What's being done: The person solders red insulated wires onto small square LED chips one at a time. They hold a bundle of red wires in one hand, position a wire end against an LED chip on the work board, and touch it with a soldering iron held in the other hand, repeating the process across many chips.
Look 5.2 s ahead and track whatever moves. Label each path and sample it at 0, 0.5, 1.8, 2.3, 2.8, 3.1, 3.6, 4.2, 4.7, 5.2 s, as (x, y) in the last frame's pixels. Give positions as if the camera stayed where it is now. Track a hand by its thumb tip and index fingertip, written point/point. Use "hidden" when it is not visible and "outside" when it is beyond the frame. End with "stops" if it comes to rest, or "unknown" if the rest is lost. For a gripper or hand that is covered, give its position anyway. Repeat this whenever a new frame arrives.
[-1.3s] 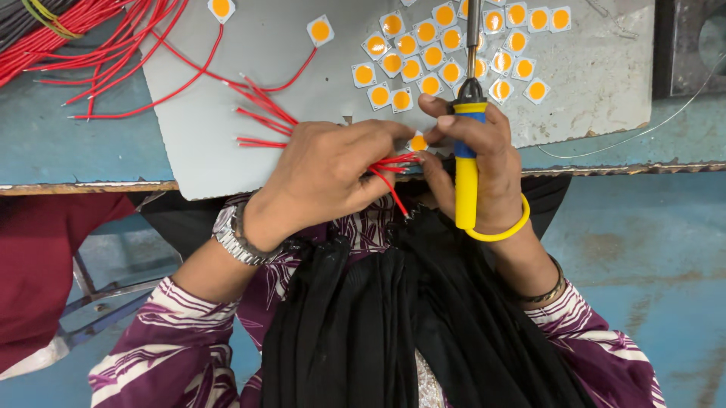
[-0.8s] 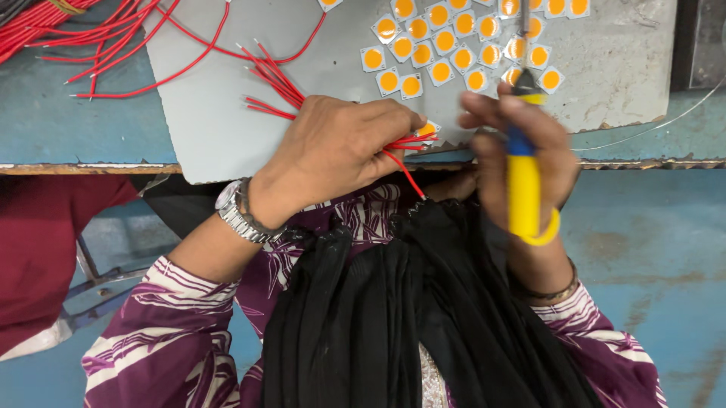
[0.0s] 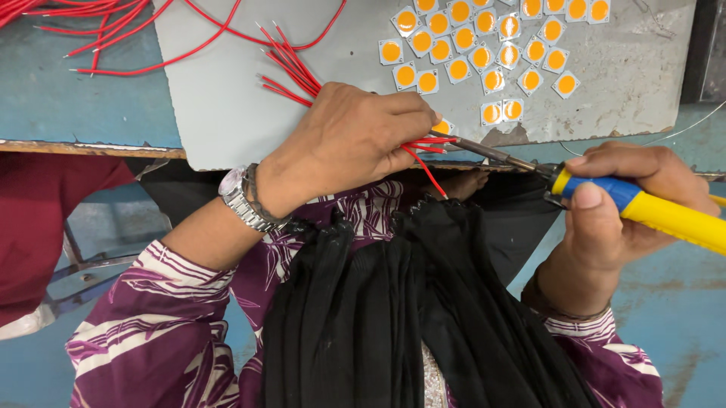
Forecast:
yellow and blue soldering iron: (596, 193) (592, 197) (604, 198) (590, 200) (587, 205) (605, 204) (605, 202) (662, 152) (489, 56) (481, 94)
bundle of red wires: (338, 108) (340, 107) (347, 127) (344, 125) (343, 124) (344, 125) (344, 124) (199, 29) (272, 68) (293, 102)
square LED chip: (405, 76) (405, 76) (405, 76) (405, 76) (405, 76) (405, 76) (405, 76) (405, 76) (405, 76) (418, 127)
square LED chip: (427, 82) (427, 82) (427, 82) (427, 82) (427, 82) (427, 82) (427, 82) (427, 82) (424, 82) (438, 109)
left hand: (412, 150)/(421, 127) (412, 153)/(420, 127) (410, 152)/(406, 145) (404, 154)/(405, 144) (404, 154)/(404, 144) (401, 149)/(400, 145) (406, 151)/(406, 142) outside (343, 62)/(340, 43) (369, 135)/(363, 112)
right hand: (584, 185)/(592, 166) (562, 184)/(573, 167) (581, 187)/(590, 165) (560, 180)/(573, 164) (549, 188)/(560, 171) (574, 185)/(585, 166) (576, 182)/(589, 165) (678, 181)/(677, 132) (453, 89)/(468, 62) (420, 136)/(455, 105)

